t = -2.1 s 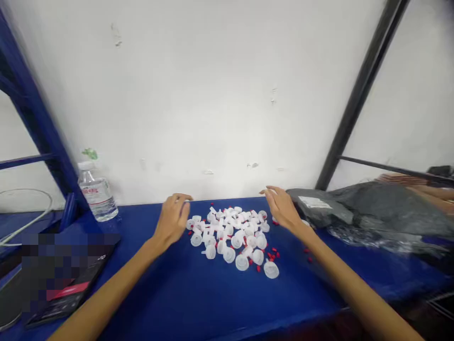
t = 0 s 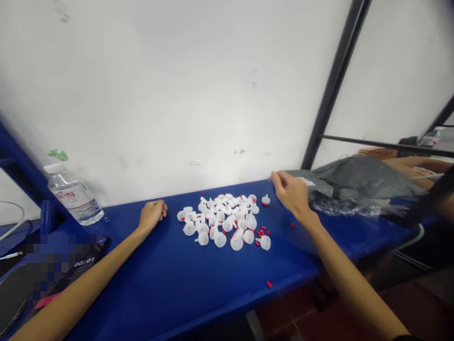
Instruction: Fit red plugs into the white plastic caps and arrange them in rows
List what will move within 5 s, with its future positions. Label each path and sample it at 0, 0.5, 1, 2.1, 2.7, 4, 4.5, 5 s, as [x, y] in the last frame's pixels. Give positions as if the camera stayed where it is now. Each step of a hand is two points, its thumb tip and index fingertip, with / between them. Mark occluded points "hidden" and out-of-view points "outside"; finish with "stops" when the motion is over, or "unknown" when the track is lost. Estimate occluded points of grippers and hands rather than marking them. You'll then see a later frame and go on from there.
white plastic cap: [265, 242] [265, 242] [265, 242] [264, 239] [207, 196] [195, 222] [196, 231] [196, 235]
small red plug: [269, 283] [269, 283] [269, 283] hidden hidden [192, 221] [190, 236] [190, 238]
left hand: [163, 204]/[166, 209] [164, 205]/[166, 209] [165, 202]/[165, 212] [247, 270]/[243, 265] [153, 177]/[154, 178] [190, 223]/[193, 221] [192, 239]/[190, 237] [193, 241]/[189, 241]
right hand: [278, 190]/[274, 199] [259, 290]/[239, 307] [284, 283]/[285, 284] [267, 241]/[270, 227] [210, 189]/[208, 190] [199, 229]/[196, 217] [201, 238]/[193, 227] [201, 240]/[192, 229]

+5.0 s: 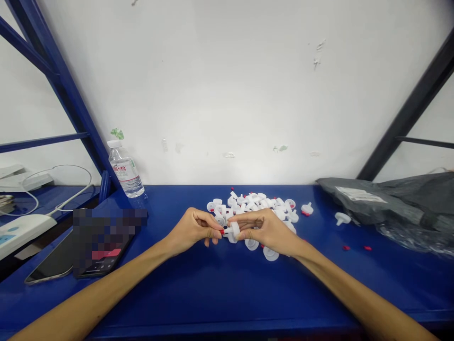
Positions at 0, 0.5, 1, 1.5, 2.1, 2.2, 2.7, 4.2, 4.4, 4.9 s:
white plastic cap: [233, 230] [219, 219] [195, 210] stops
small red plug: [221, 231] [210, 220] [201, 210] [194, 203] stops
left hand: [225, 235]/[221, 234] [223, 211]/[223, 210] [195, 202]/[198, 202] [209, 224]/[200, 233] [219, 246]/[209, 252] [218, 235]/[209, 243] [210, 217]/[211, 216] [215, 220]/[217, 220] [214, 219]/[216, 221] [210, 221]/[212, 221]
right hand: [236, 237]/[226, 222] [237, 221]/[229, 207] [260, 191]/[251, 195] [257, 197]/[269, 212] [238, 226]/[240, 223] [234, 236]/[234, 225] [235, 244]/[232, 231] [237, 240]/[231, 232] [237, 233]/[231, 228] [238, 248]/[235, 242]

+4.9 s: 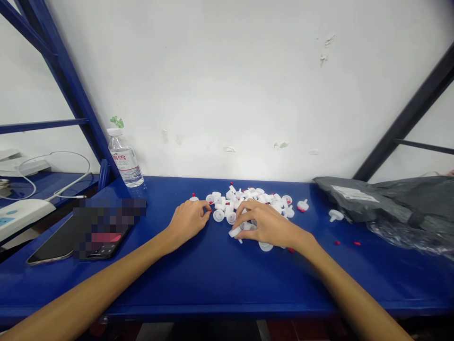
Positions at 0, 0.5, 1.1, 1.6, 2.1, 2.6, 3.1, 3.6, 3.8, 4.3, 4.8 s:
white plastic cap: [235, 232] [239, 205] [239, 204] [237, 209] [236, 218] [230, 205] [208, 202] [190, 200] [183, 199] stops
small red plug: hidden [212, 202] [224, 205] [227, 213] [226, 222] hidden hidden hidden [183, 193] stops
white plastic cap: [219, 215] [219, 215] [219, 215] [219, 215] [219, 215] [219, 215] [219, 215] [219, 215] [219, 215] [216, 206] [217, 206]
left hand: [208, 212]/[210, 213] [210, 204]/[211, 206] [225, 210]/[226, 208] [229, 216]/[229, 215] [228, 225]/[226, 224] [223, 198]/[222, 198] [180, 189]/[183, 187] [193, 193]/[195, 186] [218, 210]/[215, 200] [217, 209]/[220, 204] [221, 210]/[217, 206]
right hand: [235, 238]/[233, 232] [238, 210]/[244, 201] [236, 214]/[236, 200] [235, 222]/[234, 206] [233, 234]/[232, 216] [234, 213]/[234, 200] [248, 193]/[240, 196] [246, 196]/[240, 204] [247, 196]/[242, 202] [250, 193]/[244, 200] [297, 235]/[298, 237]

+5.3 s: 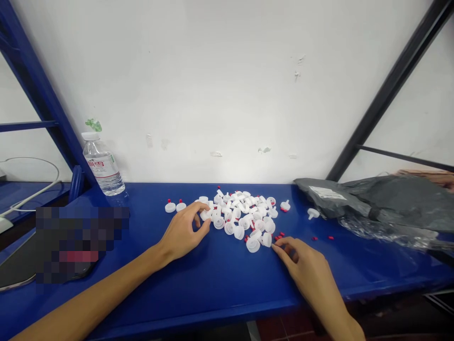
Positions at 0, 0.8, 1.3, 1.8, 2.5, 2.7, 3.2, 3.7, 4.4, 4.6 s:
white plastic cap: [206, 214] [212, 216] [217, 222] [216, 222] [215, 218] [214, 218] [211, 217] [207, 211] [162, 196] [153, 193]
small red plug: hidden hidden [229, 218] [227, 218] [226, 214] [224, 214] [218, 211] hidden hidden hidden
left hand: [209, 220]/[210, 213] [212, 224]/[214, 211] [216, 231]/[223, 214] [216, 230]/[223, 212] [216, 228]/[220, 207] [215, 227]/[220, 205] [210, 224]/[216, 204] [211, 217]/[209, 205] unknown
right hand: [275, 246]/[276, 248] [244, 210]/[242, 212] [232, 214]/[229, 215] [231, 215]/[229, 216] [232, 215]/[224, 208] [230, 220]/[223, 207] [224, 226]/[220, 204] [238, 212]/[237, 190] [250, 207]/[245, 199] [250, 208]/[244, 203]

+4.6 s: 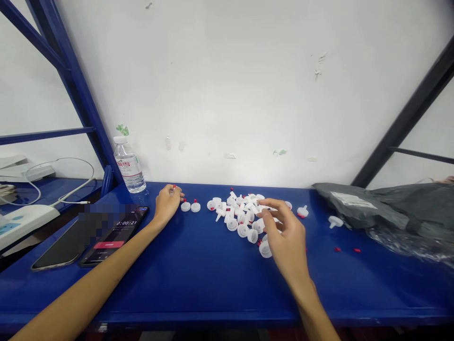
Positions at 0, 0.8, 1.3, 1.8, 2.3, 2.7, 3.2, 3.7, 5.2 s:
white plastic cap: [171, 191] hidden hidden [174, 208] stops
white plastic cap: [265, 249] [265, 249] [265, 249] [267, 246] [276, 239] [256, 235] [254, 220] [244, 223] [244, 225]
small red plug: hidden hidden hidden hidden hidden hidden [215, 208] [227, 213] [233, 224]
left hand: [180, 189]/[182, 191] [180, 197]/[187, 196] [179, 192]/[185, 191] [203, 207]/[212, 207] [243, 247]/[254, 236] [238, 231]/[240, 240] [216, 200]/[212, 219] [228, 209]/[220, 226] [235, 223]/[238, 225]
right hand: [265, 211]/[259, 205] [263, 213]/[255, 212] [258, 221]/[255, 220] [260, 249]/[261, 238] [272, 242]/[270, 231] [256, 242]/[253, 228] [261, 216]/[255, 211] [243, 226]/[243, 213] [245, 227]/[241, 213]

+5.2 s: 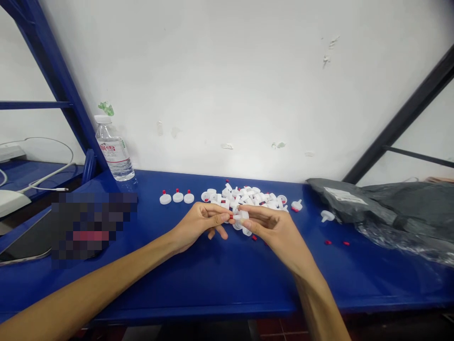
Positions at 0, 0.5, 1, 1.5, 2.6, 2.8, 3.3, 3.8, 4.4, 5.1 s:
white plastic cap: [242, 218] [242, 217] [199, 179] [147, 190] [155, 199] stops
small red plug: [231, 217] [230, 215] [192, 176] hidden [154, 192] stops
white plastic cap: hidden hidden [249, 229] [249, 229] [250, 224] [254, 217] [286, 206] [289, 201] [271, 207] [255, 207]
small red plug: hidden hidden hidden hidden hidden hidden hidden hidden [249, 208] [244, 200]
left hand: [231, 216]/[235, 217] [231, 213]/[235, 216] [195, 170]/[194, 174] [149, 185]/[153, 179] [213, 208]/[219, 211] [222, 218]/[229, 219] [260, 243]/[262, 236] [256, 234]/[258, 234] [254, 209]/[249, 209] [249, 200]/[244, 201]
right hand: [243, 221]/[238, 206] [241, 221]/[238, 207] [249, 206]/[244, 203] [250, 208]/[244, 215] [249, 220]/[249, 223] [256, 217]/[253, 222] [293, 201]/[286, 199] [288, 205]/[286, 192] [269, 211]/[272, 201] [252, 213]/[257, 206]

